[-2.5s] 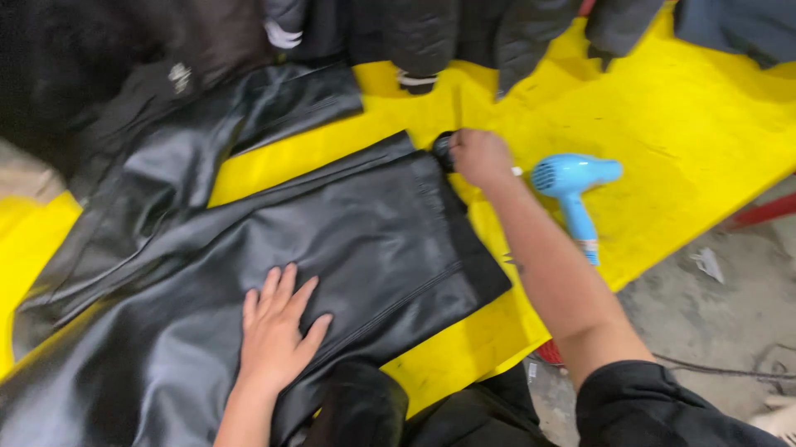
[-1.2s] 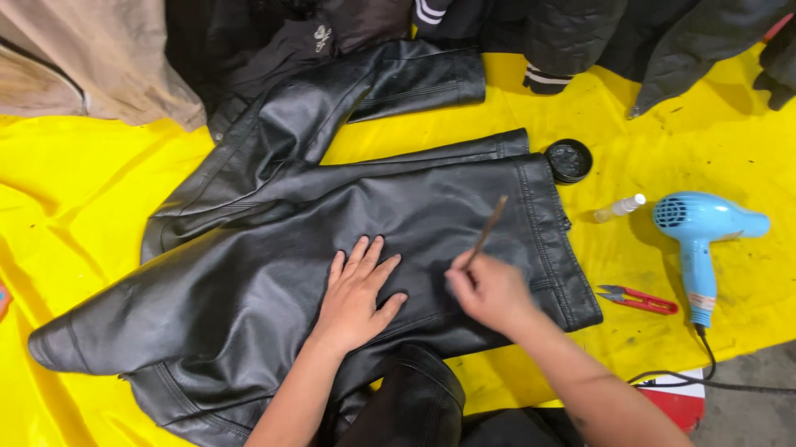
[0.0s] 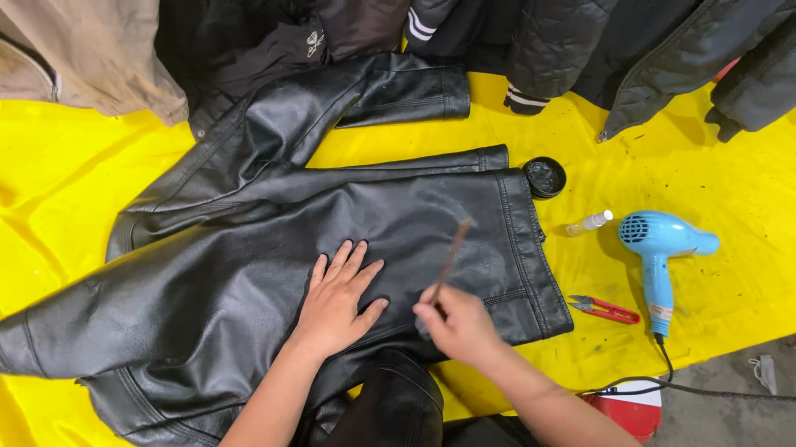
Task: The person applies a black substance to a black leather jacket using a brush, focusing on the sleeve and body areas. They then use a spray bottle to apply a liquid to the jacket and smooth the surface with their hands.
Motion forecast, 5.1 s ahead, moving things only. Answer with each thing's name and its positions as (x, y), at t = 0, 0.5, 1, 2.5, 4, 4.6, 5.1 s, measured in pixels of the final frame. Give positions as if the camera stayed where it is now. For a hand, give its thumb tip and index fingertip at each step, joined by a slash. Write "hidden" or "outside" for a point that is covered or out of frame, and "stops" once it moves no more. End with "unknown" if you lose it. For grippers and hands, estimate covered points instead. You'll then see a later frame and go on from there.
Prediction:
long-handled brush: (444, 276) (503, 238) (519, 260) (485, 299) (448, 309) (448, 250) (502, 248)
right hand: (415, 306)/(421, 307) (473, 267)/(477, 273) (490, 277)/(492, 275) (443, 308)/(434, 308) (404, 306)/(400, 302) (406, 287)/(418, 278) (448, 259)/(449, 257)

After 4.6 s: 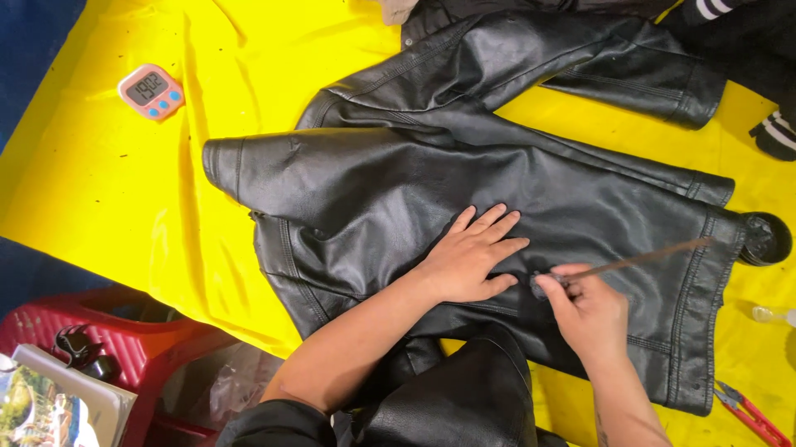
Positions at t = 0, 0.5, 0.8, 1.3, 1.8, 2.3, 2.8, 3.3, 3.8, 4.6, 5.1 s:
long-handled brush: (616, 264) (683, 293) (673, 284) (618, 287) (625, 286) outside outside stops
small clear spray bottle: (777, 315) (777, 315) (777, 315) (777, 315) (777, 315) (777, 315) (777, 315) outside (612, 302) (671, 311) (629, 296)
right hand: (541, 278)/(557, 275) (598, 272)/(599, 270) (598, 268)/(605, 270) (552, 261)/(557, 256) (560, 275)/(560, 274) outside outside outside (629, 297)/(619, 270) (653, 300)/(671, 283) (613, 287)/(625, 270)

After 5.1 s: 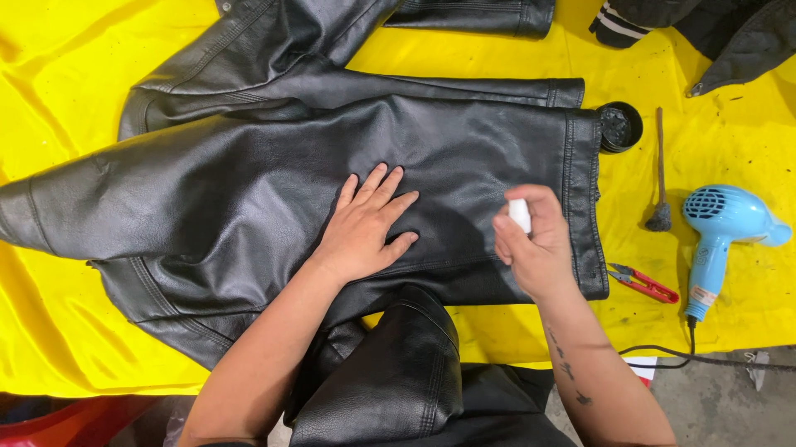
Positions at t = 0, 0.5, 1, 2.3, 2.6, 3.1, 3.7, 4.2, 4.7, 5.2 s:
small clear spray bottle: (519, 219) (550, 202) (619, 209) (658, 156) (650, 158) stops
left hand: (413, 237)/(414, 196) (411, 239)/(413, 198) (414, 237)/(415, 195) (414, 236)/(416, 195) (413, 235)/(415, 194) (416, 238)/(414, 194) (386, 235)/(384, 202) (169, 300)/(162, 285) (437, 202)/(441, 165) (475, 243)/(478, 190)
right hand: (498, 216)/(503, 197) (524, 196)/(545, 178) (605, 198)/(615, 190) (648, 154)/(706, 139) (679, 206)/(711, 197) (439, 239)/(455, 188) (465, 213)/(496, 157) (389, 292)/(381, 229) (417, 233)/(454, 174) (469, 307)/(475, 280)

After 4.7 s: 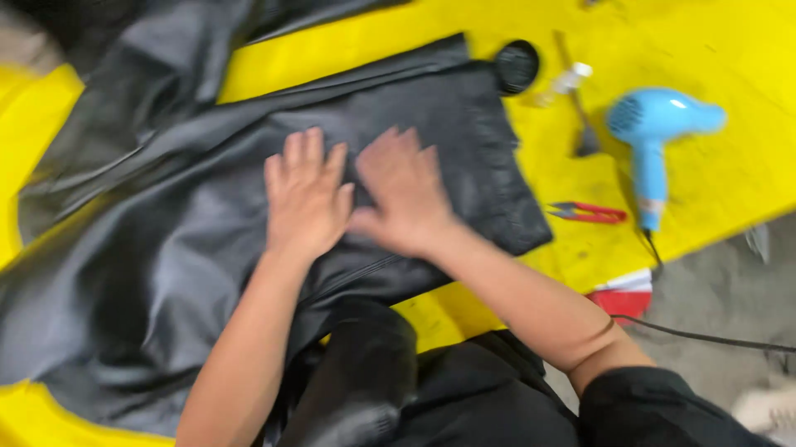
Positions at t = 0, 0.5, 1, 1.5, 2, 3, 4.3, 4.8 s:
black leather jacket: (243, 205) (243, 205) (243, 205) (243, 205) (243, 205) (243, 205) (234, 183) (214, 202)
left hand: (350, 186)/(340, 146) (405, 214)/(391, 158) (445, 208)/(446, 153) (325, 185)/(292, 136) (313, 184)/(287, 132) (311, 187)/(289, 137) (333, 194)/(284, 105) (361, 262)/(332, 207)
right hand: (343, 222)/(360, 150) (415, 280)/(413, 252) (417, 280)/(420, 258) (321, 199)/(329, 132) (358, 126)/(388, 59) (435, 179)/(468, 126) (528, 218)/(534, 211) (371, 245)/(371, 181)

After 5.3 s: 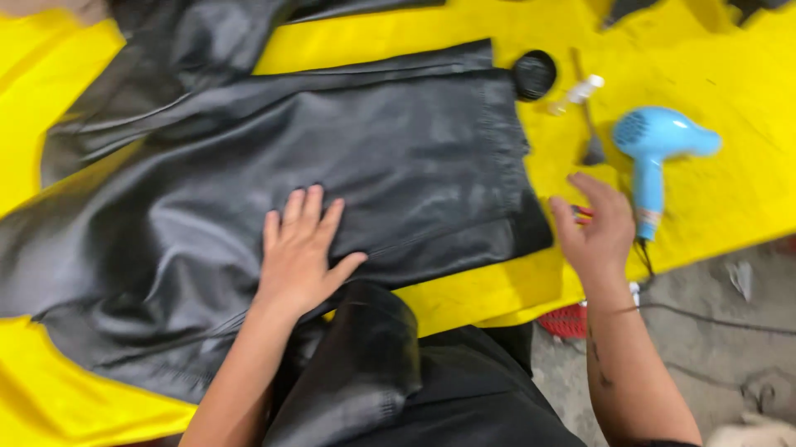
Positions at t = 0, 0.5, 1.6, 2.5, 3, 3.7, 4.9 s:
long-handled brush: (586, 109) (575, 120) (535, 160) (424, 177) (427, 189) (403, 190) (388, 174)
left hand: (359, 260)/(338, 203) (361, 259)/(339, 203) (357, 224)/(349, 186) stops
right hand: (551, 202)/(572, 178) (580, 151)/(595, 138) (474, 188)/(484, 179) (382, 218)/(388, 204) (375, 212)/(380, 201) (367, 214)/(370, 202) (367, 193)/(370, 183)

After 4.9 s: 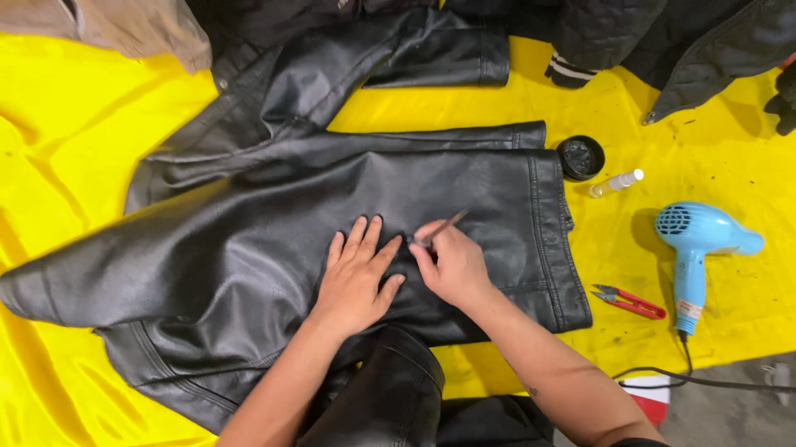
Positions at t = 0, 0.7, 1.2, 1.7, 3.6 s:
long-handled brush: (437, 231) (414, 237) (472, 205) (567, 167) (497, 227)
right hand: (415, 246)/(419, 237) (403, 241)/(411, 236) (437, 211)/(435, 214) (532, 178)/(550, 175) (457, 235)/(462, 226)

